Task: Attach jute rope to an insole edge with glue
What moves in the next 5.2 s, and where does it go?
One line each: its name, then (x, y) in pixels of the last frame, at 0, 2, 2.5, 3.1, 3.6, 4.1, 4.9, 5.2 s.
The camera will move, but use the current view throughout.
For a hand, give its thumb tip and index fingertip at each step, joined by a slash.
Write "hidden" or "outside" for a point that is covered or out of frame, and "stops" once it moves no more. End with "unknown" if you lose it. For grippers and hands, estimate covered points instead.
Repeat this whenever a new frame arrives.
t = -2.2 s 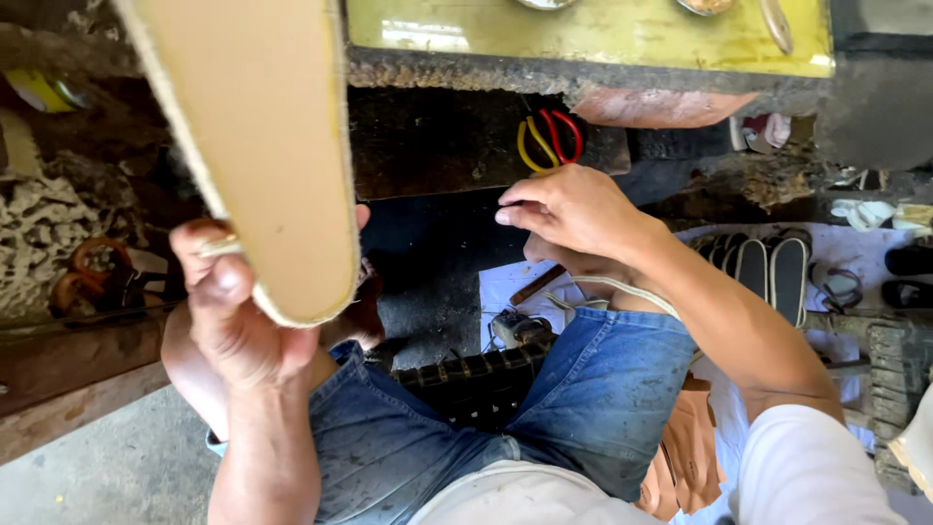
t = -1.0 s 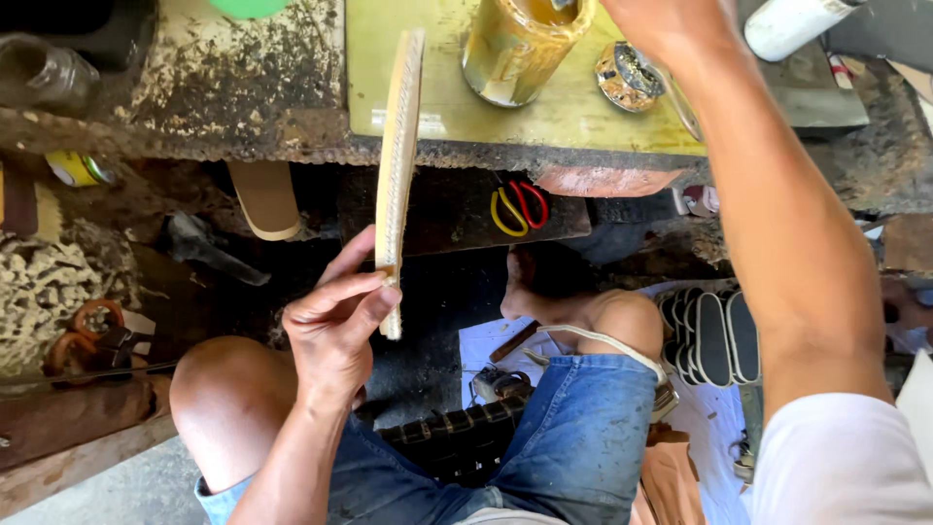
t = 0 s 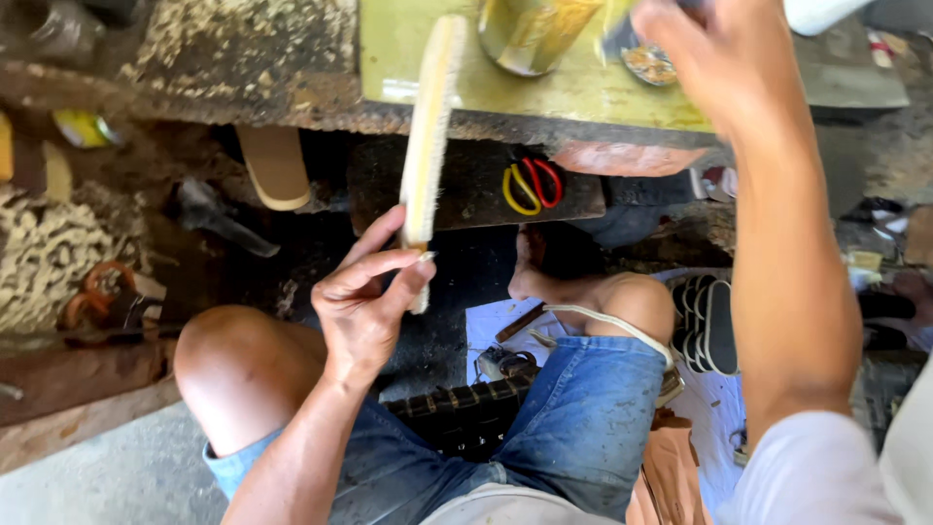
insole with jute rope edging: (429, 160) (448, 186) (437, 166) (469, 157) (464, 158) (468, 156) (479, 194) (506, 225)
dark gray glue spreader: hidden hidden (650, 12) (522, 235) (527, 245) (526, 256) (560, 266) (519, 284)
left hand: (426, 266)/(418, 255) (436, 283)/(422, 268) (446, 271)/(431, 257) (462, 282)/(460, 274) (463, 281)/(459, 278) (475, 292)/(467, 289) (460, 291)/(455, 278) (475, 296)/(468, 278)

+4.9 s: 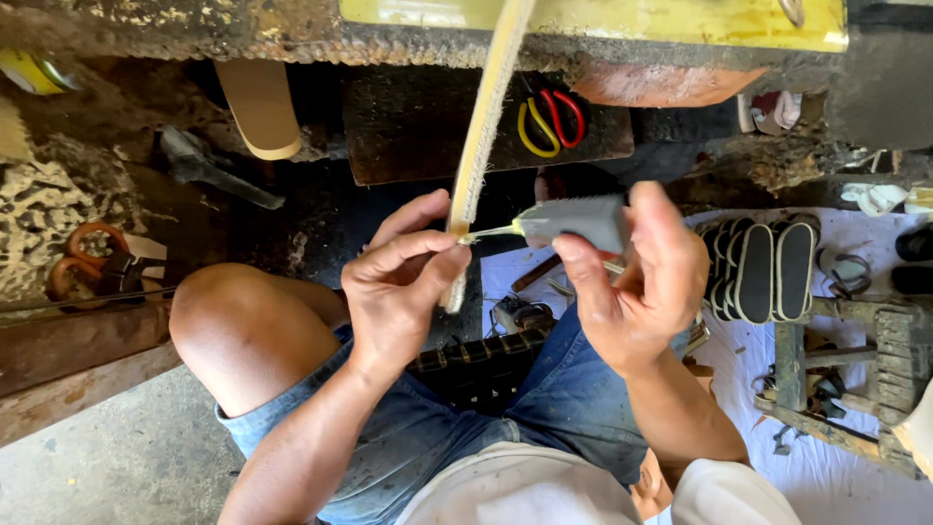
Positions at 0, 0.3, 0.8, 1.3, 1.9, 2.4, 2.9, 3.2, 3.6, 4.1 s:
insole with jute rope edging: (481, 139) (513, 175) (500, 147) (496, 128) (496, 144) (401, 103) (417, 84) (407, 90) (423, 100) (463, 105)
dark gray glue spreader: (576, 223) (526, 247) (545, 231) (552, 233) (542, 155) (497, 115) (518, 122) (538, 129) (583, 144) (525, 201)
left hand: (460, 253)/(455, 239) (479, 257)/(471, 238) (479, 261)/(476, 253) (485, 267)/(484, 262) (455, 255)/(447, 242) (396, 248)/(388, 244) (424, 236)/(421, 233) (413, 234)/(411, 232) (430, 244)/(425, 239) (452, 253)/(451, 250)
right hand: (571, 249)/(652, 203) (517, 257)/(543, 237) (541, 250)/(590, 208) (545, 252)/(590, 201) (528, 156)/(545, 141) (500, 111)/(514, 94) outside outside (606, 158)/(651, 107) (532, 222)/(568, 181)

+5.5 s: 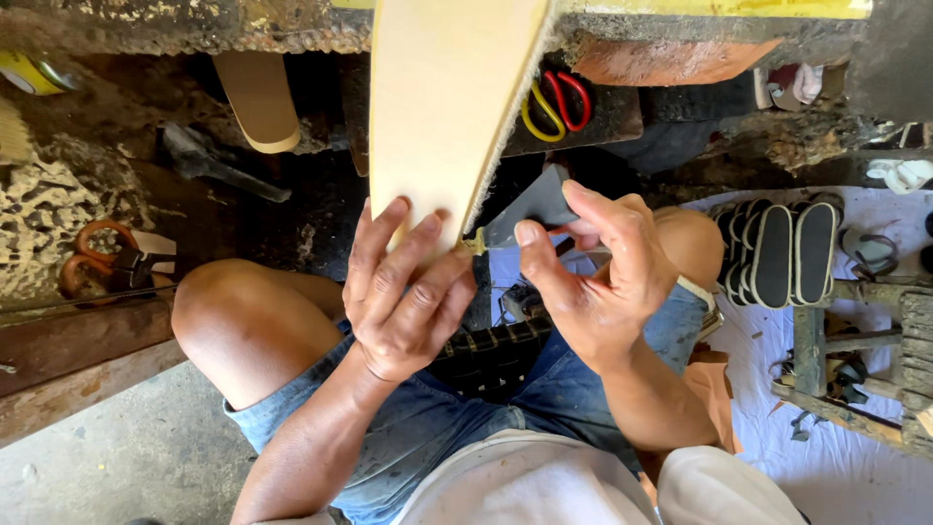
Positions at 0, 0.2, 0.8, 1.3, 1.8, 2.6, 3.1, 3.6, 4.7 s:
insole with jute rope edging: (449, 102) (451, 104) (496, 158) (484, 148) (450, 117) (472, 188) (505, 187) (485, 183) (494, 193)
dark gray glue spreader: (531, 210) (554, 206) (655, 230) (503, 226) (514, 155) hidden hidden hidden hidden
left hand: (467, 266)/(464, 252) (458, 248)/(455, 245) (440, 236)/(438, 226) (463, 248)/(459, 240) (419, 230)/(411, 213) (418, 217)/(384, 167) (533, 172)/(458, 115) (516, 166)/(435, 112) (521, 173)/(443, 114)
right hand: (531, 223)/(571, 196) (558, 225)/(605, 197) (647, 249)/(709, 232) (519, 255)/(497, 234) (519, 147)/(536, 129) (531, 327)/(531, 278) (571, 299)/(577, 268) (541, 291)/(565, 271) (542, 309)/(602, 258)

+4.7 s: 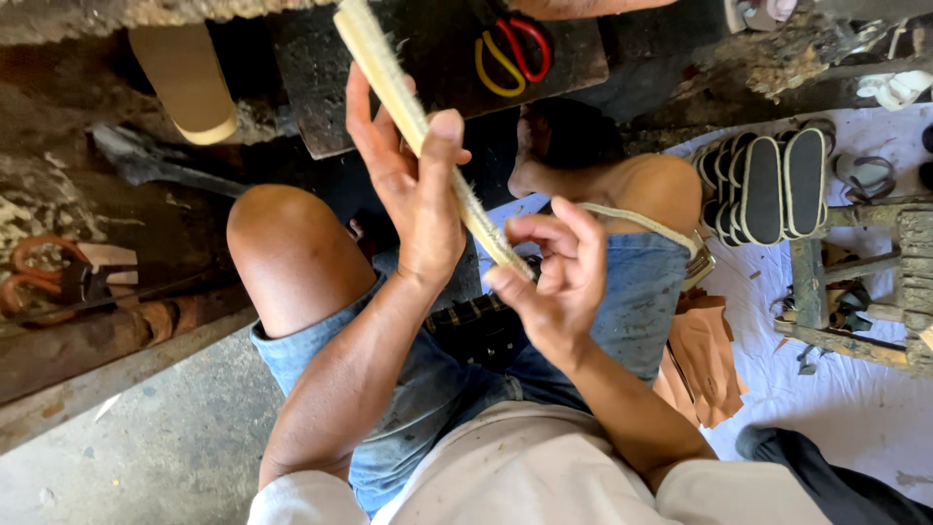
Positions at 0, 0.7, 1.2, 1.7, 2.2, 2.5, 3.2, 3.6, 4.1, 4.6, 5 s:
insole with jute rope edging: (426, 146) (544, 306) (553, 302) (485, 289) (484, 285) (482, 284) (496, 292) (499, 301) (511, 298) (525, 298) (530, 293)
left hand: (445, 117)/(359, 64) (523, 282)/(556, 202) (457, 331)/(439, 302) (449, 311)/(438, 292) (455, 305)/(456, 293) (455, 305)/(458, 291) (459, 305)/(453, 289) (463, 316)/(459, 301) (492, 309)/(476, 292) (510, 317)/(484, 290) (513, 308)/(501, 295)
right hand: (498, 265)/(555, 203) (649, 256)/(703, 195) (625, 303)/(606, 275) (492, 292)/(481, 280) (475, 292)/(461, 291) (478, 290)/(468, 289) (491, 310)/(473, 293) (517, 318)/(498, 301) (542, 318)/(515, 309) (554, 327)/(533, 313) (594, 299)/(561, 296)

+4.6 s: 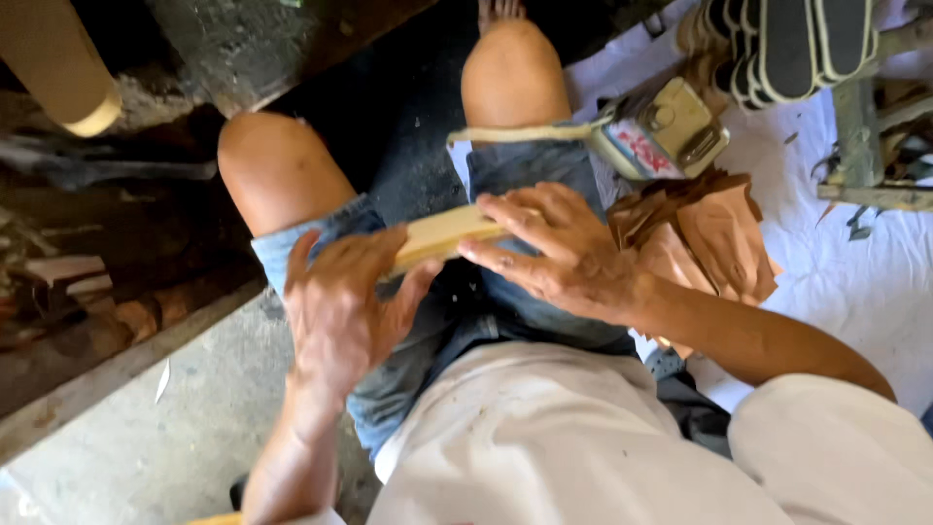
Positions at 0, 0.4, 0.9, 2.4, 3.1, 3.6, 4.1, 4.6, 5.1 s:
insole with jute rope edging: (449, 236) (459, 228) (451, 271) (404, 248) (423, 246) (412, 251) (416, 238) (436, 237) (459, 227)
left hand: (435, 261)/(403, 236) (439, 249)/(426, 237) (407, 318)/(425, 274) (337, 296)/(351, 258) (380, 314)/(371, 274) (401, 290)/(386, 274) (392, 268)/(394, 257) (399, 273)/(409, 249) (465, 238)/(459, 211)
right hand: (489, 261)/(460, 251) (535, 220)/(497, 223) (558, 300)/(559, 257) (367, 289)/(342, 262) (387, 290)/(367, 271) (424, 287)/(411, 247) (420, 260)/(412, 238) (474, 246)/(461, 216) (507, 223)/(486, 202)

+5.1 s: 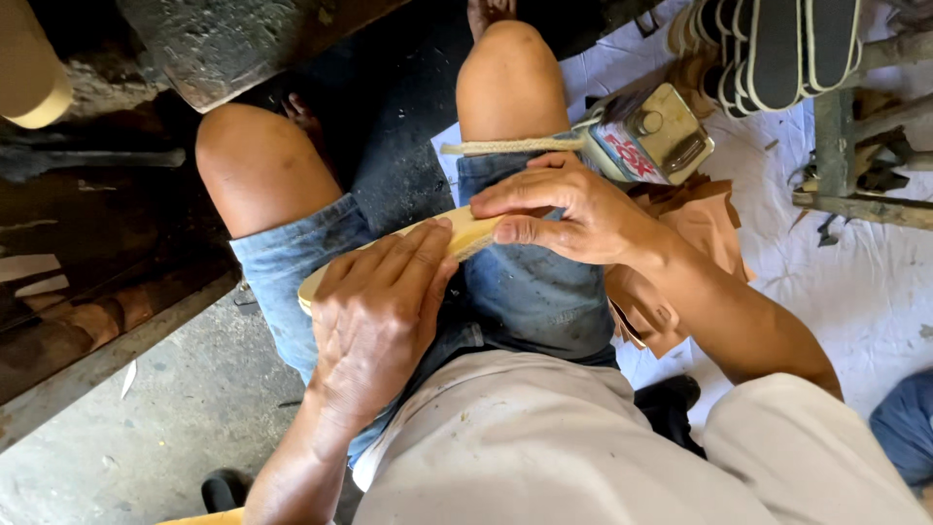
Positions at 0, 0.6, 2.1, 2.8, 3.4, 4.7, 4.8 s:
insole with jute rope edging: (445, 241) (436, 240) (358, 334) (375, 348) (362, 284) (373, 265) (374, 263)
left hand: (452, 256)/(446, 226) (425, 279)/(415, 240) (397, 373)/(386, 313) (334, 448)/(307, 397) (304, 325)/(310, 322) (351, 307)/(352, 294) (352, 298)/(353, 287)
right hand: (495, 237)/(473, 213) (481, 244)/(472, 225) (503, 340)/(433, 309) (418, 375)/(383, 232) (444, 250)/(405, 228) (402, 279)/(383, 273) (398, 280)/(380, 279)

